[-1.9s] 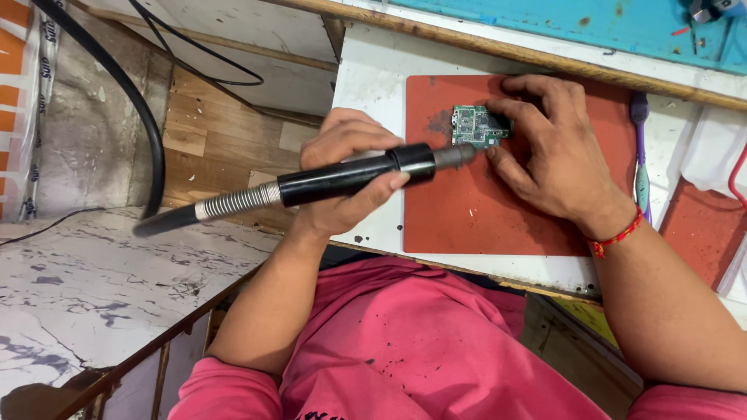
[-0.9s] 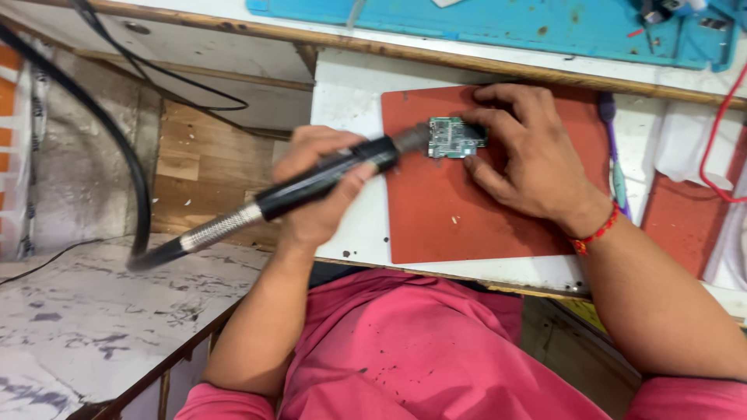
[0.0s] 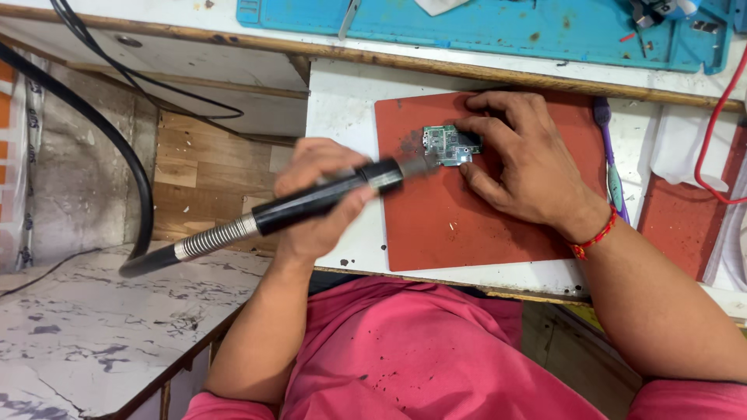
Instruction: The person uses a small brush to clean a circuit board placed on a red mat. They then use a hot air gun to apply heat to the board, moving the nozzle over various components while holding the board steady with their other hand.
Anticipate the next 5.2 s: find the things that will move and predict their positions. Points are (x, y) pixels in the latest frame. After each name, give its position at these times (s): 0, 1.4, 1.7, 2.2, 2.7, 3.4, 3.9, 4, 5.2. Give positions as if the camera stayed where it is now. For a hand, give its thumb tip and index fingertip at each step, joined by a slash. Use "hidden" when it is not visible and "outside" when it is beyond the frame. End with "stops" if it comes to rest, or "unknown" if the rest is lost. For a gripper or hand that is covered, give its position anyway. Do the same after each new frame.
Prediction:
black hot air gun: (313, 201) (318, 207) (319, 199) (308, 190) (312, 190) (326, 204) (329, 201) (325, 201) (314, 205)
small green circuit board: (451, 144) (442, 148) (433, 152) (442, 138) (438, 151) (436, 149) (435, 150) (435, 152) (445, 142)
left hand: (371, 190)/(359, 167) (382, 204)/(366, 169) (380, 194)/(363, 165) (362, 172)/(344, 150) (375, 177)/(352, 151) (391, 207)/(377, 170) (392, 202)/(377, 163) (391, 199)/(375, 161) (376, 208)/(367, 175)
right hand: (468, 165)/(463, 123) (471, 160)/(462, 116) (463, 164)/(461, 129) (471, 150)/(468, 113) (468, 157)/(462, 123) (468, 158)/(462, 124) (470, 161)/(460, 125) (470, 160)/(461, 126) (475, 165)/(464, 119)

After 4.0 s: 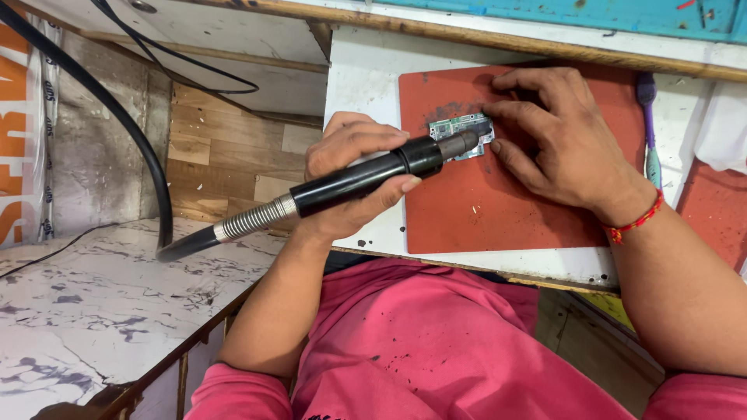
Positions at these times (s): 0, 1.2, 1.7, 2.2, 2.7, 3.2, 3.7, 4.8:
black hot air gun: (349, 183) (337, 187) (328, 184) (331, 181) (321, 170) (328, 174) (337, 184) (327, 171)
small green circuit board: (461, 134) (472, 124) (481, 121) (472, 137) (471, 136) (465, 138) (465, 136) (468, 146)
left hand: (417, 182)/(401, 143) (401, 191)/(392, 157) (392, 176)/(379, 147) (392, 167)/(375, 144) (380, 149)/(365, 132) (388, 161)/(372, 140) (400, 181)/(390, 152) (386, 156)/(372, 136)
right hand: (498, 143)/(490, 107) (503, 149)/(493, 99) (500, 144)/(495, 98) (474, 176)/(503, 131) (484, 172)/(480, 98) (478, 173)/(481, 106) (479, 171)/(483, 105) (482, 185)/(480, 102)

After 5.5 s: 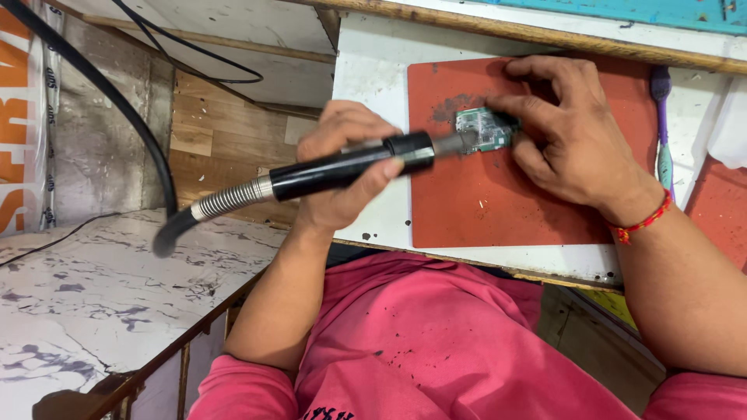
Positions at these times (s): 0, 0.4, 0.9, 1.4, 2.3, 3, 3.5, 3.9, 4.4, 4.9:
black hot air gun: (335, 170) (333, 167) (347, 171) (351, 178) (344, 168) (345, 155) (325, 170) (330, 170) (335, 181) (339, 170)
small green circuit board: (486, 128) (482, 115) (473, 131) (470, 122) (472, 121) (479, 121) (475, 112) (477, 113) (485, 106) (492, 107)
left hand: (398, 164)/(389, 139) (396, 149)/(380, 130) (410, 173)/(400, 140) (418, 182)/(405, 145) (407, 161)/(392, 136) (402, 141)/(386, 120) (379, 146)/(361, 131) (392, 145)/(377, 133) (391, 161)/(377, 142) (395, 145)/(377, 126)
right hand: (525, 136)/(495, 102) (516, 129)/(514, 90) (504, 139)/(498, 100) (507, 139)/(499, 101) (509, 135)/(503, 98) (516, 128)/(512, 92) (512, 122)/(510, 87) (512, 123)/(513, 89) (517, 124)/(506, 81) (524, 119)/(520, 78)

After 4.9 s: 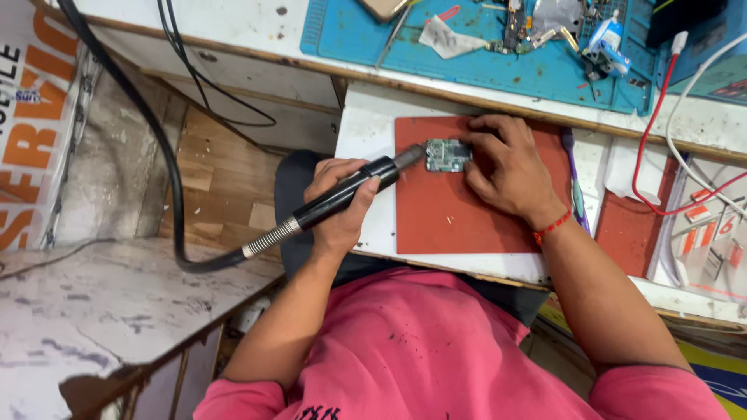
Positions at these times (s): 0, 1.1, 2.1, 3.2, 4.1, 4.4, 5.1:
left hand: (377, 181)/(364, 167) (375, 183)/(363, 180) (390, 195)/(377, 180) (385, 187)/(377, 175) (383, 182)/(368, 166) (387, 195)/(373, 177) (388, 193)/(376, 178)

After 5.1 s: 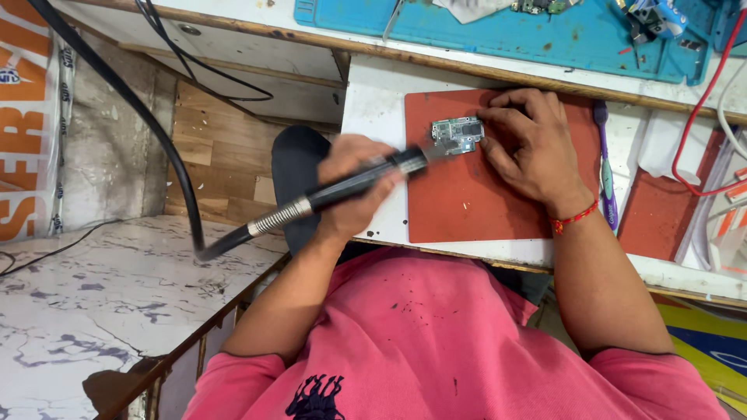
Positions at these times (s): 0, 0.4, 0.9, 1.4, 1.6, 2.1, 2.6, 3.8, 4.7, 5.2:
black hot air gun: (355, 184) (354, 176) (356, 175) (351, 181) (351, 177) (359, 180) (365, 191) (369, 193) (369, 187) (358, 183)
small green circuit board: (458, 134) (459, 135) (460, 133) (459, 131) (456, 132) (474, 136) (471, 135) (463, 138) (459, 138) (481, 137)
left hand: (401, 176)/(388, 159) (402, 159)/(385, 139) (404, 160)/(387, 142) (399, 166)/(382, 154) (397, 163)/(384, 147) (407, 168)/(390, 149) (414, 187)/(401, 163) (421, 190)/(407, 161) (422, 186)/(407, 157) (405, 169)/(388, 151)
right hand: (485, 140)/(483, 113) (487, 140)/(485, 111) (487, 137)/(485, 110) (487, 139)/(486, 108) (475, 156)/(470, 112) (486, 154)/(483, 116) (487, 156)/(484, 116) (488, 151)/(484, 112) (490, 152)/(482, 120) (499, 154)/(505, 114)

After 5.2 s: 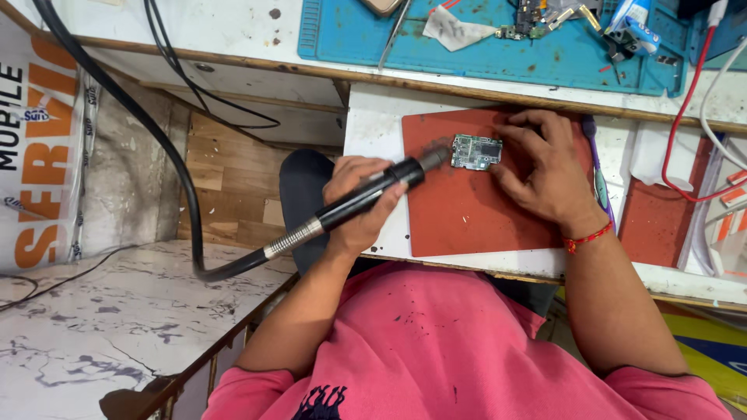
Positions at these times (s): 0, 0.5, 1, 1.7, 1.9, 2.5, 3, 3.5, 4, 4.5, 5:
small green circuit board: (476, 153) (476, 154) (476, 154) (472, 157) (470, 160) (464, 156) (460, 160) (460, 160) (470, 150) (461, 154) (459, 154)
left hand: (404, 186)/(387, 170) (404, 179)/(387, 161) (412, 196)/(401, 177) (412, 200)/(398, 178) (410, 194)/(396, 175) (411, 190)/(395, 173) (414, 189)/(395, 165) (419, 198)/(405, 174) (412, 202)/(400, 186) (415, 199)/(402, 180) (420, 206)/(408, 176)
right hand: (495, 168)/(498, 130) (489, 176)/(483, 136) (493, 170)/(483, 134) (488, 173)/(482, 141) (490, 176)/(481, 144) (482, 175)/(480, 137) (486, 169)/(481, 142) (487, 171)/(482, 144) (494, 160)/(498, 133) (486, 166)/(486, 142) (486, 168)/(484, 142)

